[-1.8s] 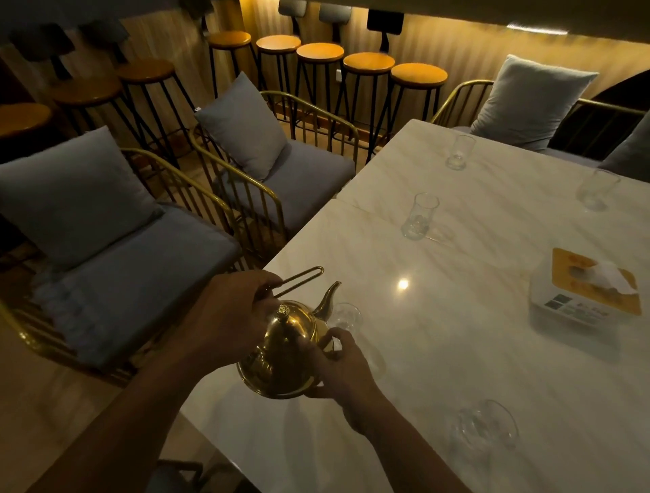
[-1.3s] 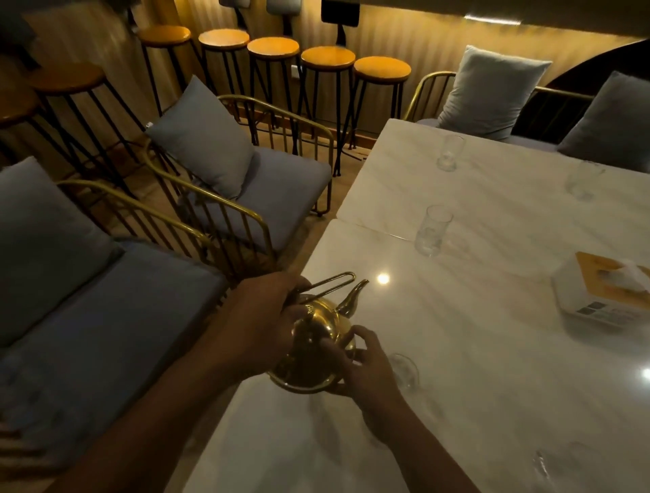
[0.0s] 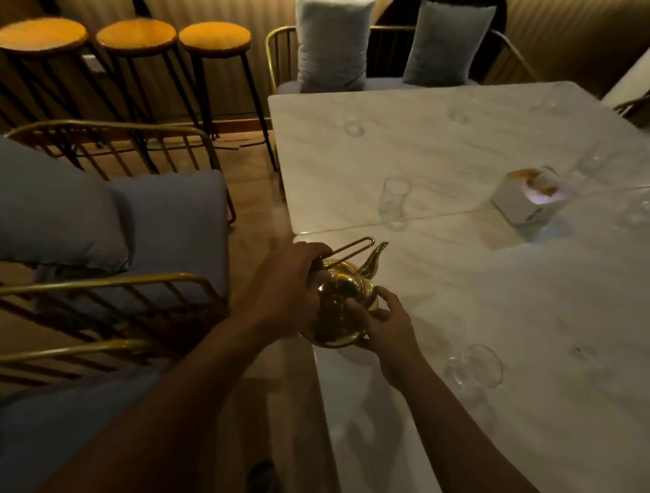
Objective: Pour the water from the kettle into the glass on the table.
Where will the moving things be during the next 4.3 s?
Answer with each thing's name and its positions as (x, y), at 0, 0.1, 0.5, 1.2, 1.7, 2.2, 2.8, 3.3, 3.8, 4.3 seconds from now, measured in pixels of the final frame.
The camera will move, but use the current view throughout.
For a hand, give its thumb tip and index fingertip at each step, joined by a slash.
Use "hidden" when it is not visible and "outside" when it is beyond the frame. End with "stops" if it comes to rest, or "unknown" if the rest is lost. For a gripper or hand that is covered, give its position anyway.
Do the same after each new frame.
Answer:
gold metal kettle: (338, 304) (328, 298) (304, 270) (325, 197) (341, 192) (347, 189) stops
left hand: (325, 272)/(332, 243) (316, 264)/(324, 236) (294, 231)/(307, 203) (328, 161)/(336, 140) (359, 147)/(367, 135) (381, 139)/(383, 135) (388, 138)/(390, 133) stops
right hand: (347, 302)/(368, 284) (339, 297)/(360, 279) (322, 269)/(346, 258) (338, 203)/(355, 201) (357, 192)/(363, 201) (367, 192)/(362, 199) stops

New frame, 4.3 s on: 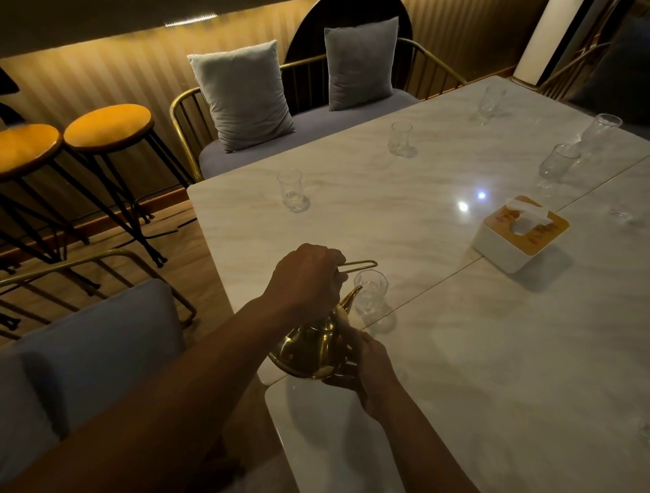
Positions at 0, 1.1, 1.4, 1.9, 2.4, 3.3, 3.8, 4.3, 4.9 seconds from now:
gold metal kettle: (312, 342) (306, 336) (303, 316) (267, 264) (228, 213) (212, 170) (221, 172) stops
left hand: (347, 269)/(345, 252) (325, 277)/(328, 257) (304, 275)/(312, 254) (259, 224)/(269, 203) (219, 172)/(227, 154) (228, 131)/(237, 125) (247, 129)/(254, 127) stops
right hand: (339, 325)/(331, 331) (332, 327)/(338, 323) (322, 317)/(338, 308) (285, 266)/(314, 260) (245, 213)/(272, 211) (233, 171)/(240, 177) (241, 170)/(245, 185) (239, 165)/(240, 181) (238, 164)/(238, 179)

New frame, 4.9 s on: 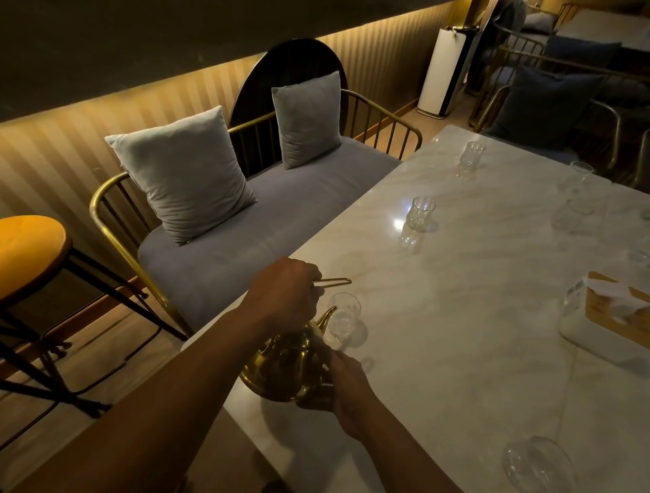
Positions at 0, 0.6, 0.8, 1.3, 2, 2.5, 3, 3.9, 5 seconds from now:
gold metal kettle: (284, 361) (281, 363) (280, 364) (280, 365) (292, 366) (299, 343) (273, 269) (315, 207) (376, 206)
left hand: (324, 283)/(322, 272) (320, 285)/(319, 273) (320, 285)/(319, 273) (319, 286)/(319, 273) (305, 313)/(307, 292) (312, 289)/(308, 286) (307, 213)/(302, 221) (334, 176)/(338, 172) (379, 197)/(389, 184)
right hand: (312, 340)/(304, 352) (310, 342)/(301, 354) (308, 342)/(300, 353) (309, 342)/(301, 354) (315, 354)/(321, 348) (322, 326)/(329, 315) (279, 264)/(292, 235) (346, 198)/(354, 193) (404, 199)/(416, 197)

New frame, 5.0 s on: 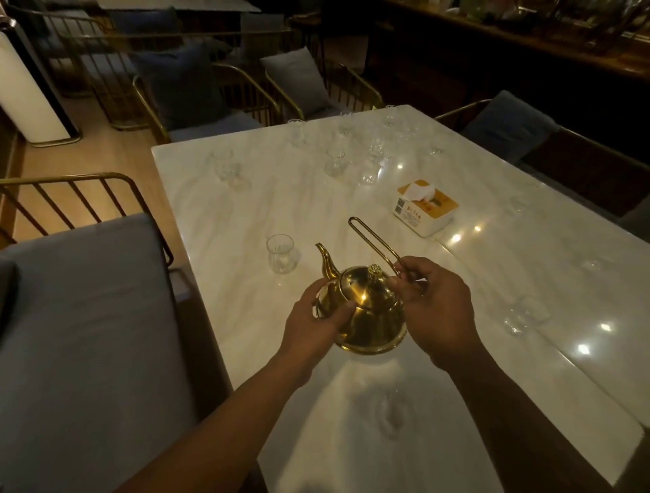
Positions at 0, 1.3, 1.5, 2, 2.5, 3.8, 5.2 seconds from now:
gold metal kettle: (368, 309) (307, 256) (306, 253) (310, 255) (310, 257) (315, 257) (310, 228)
left hand: (360, 299)/(338, 274) (303, 254)/(299, 242) (301, 252)/(296, 240) (301, 252)/(301, 249) (301, 254)/(302, 250) (306, 255)/(305, 252) (308, 227)/(297, 209)
right hand: (394, 277)/(394, 263) (319, 225)/(322, 217) (317, 222)/(320, 214) (314, 213)/(319, 207) (315, 213)/(320, 206) (315, 212)/(323, 205) (335, 211)/(334, 199)

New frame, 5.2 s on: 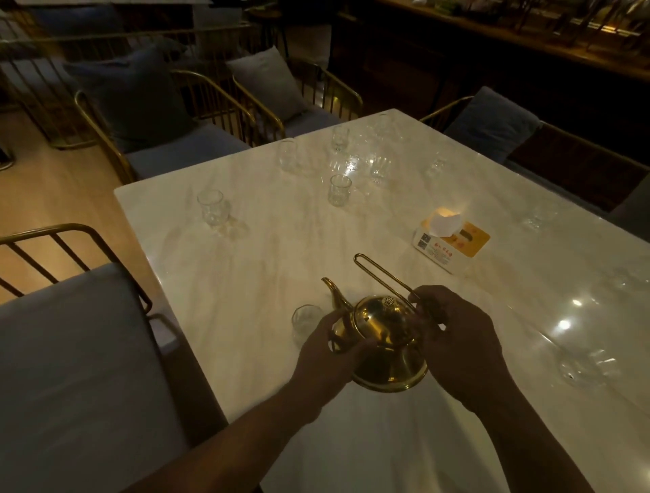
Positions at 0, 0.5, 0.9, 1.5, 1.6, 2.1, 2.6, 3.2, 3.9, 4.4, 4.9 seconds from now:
gold metal kettle: (381, 341) (317, 233) (252, 200) (218, 194) (216, 194) (215, 191) (216, 189) (218, 190) (220, 189) (221, 190) (220, 195)
left hand: (375, 336)/(356, 311) (313, 238)/(297, 214) (250, 198)/(242, 184) (215, 190)/(210, 184) (213, 189)/(210, 185) (208, 183)/(217, 192) (207, 182)/(217, 193) (211, 185)/(218, 193) (209, 181)/(221, 194) (213, 185)/(220, 193) (220, 191)/(216, 184)
right hand: (413, 315)/(407, 298) (341, 215)/(338, 200) (272, 188)/(269, 174) (226, 168)/(229, 158) (222, 165)/(226, 157) (210, 151)/(218, 144) (209, 148)/(217, 144) (208, 148)/(215, 143) (212, 148)/(216, 143) (213, 150)/(219, 144) (237, 182)/(233, 171)

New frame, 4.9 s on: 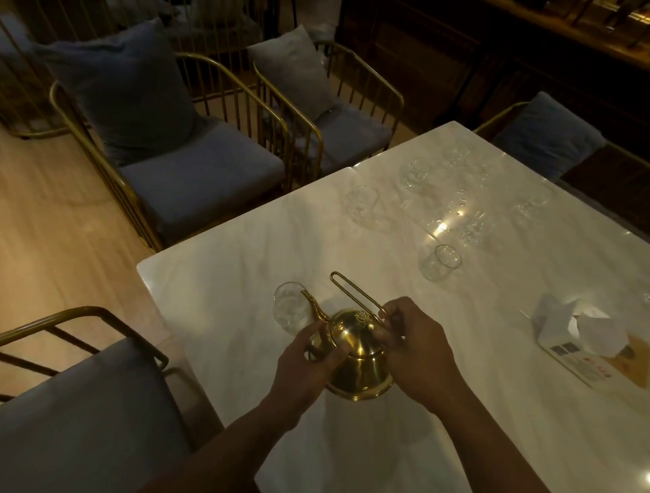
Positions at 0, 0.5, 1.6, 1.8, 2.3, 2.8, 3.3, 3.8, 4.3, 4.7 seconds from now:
gold metal kettle: (355, 354) (443, 334) (529, 297) (531, 295) (533, 292) stops
left hand: (350, 342)/(334, 318) (437, 328)/(422, 299) (523, 281)/(502, 273) (519, 280)/(501, 275) stops
right hand: (381, 331)/(378, 318) (475, 325)/(477, 311) (553, 258)/(554, 242) (553, 248)/(552, 236) (548, 238)/(547, 228) (546, 237)/(548, 222) stops

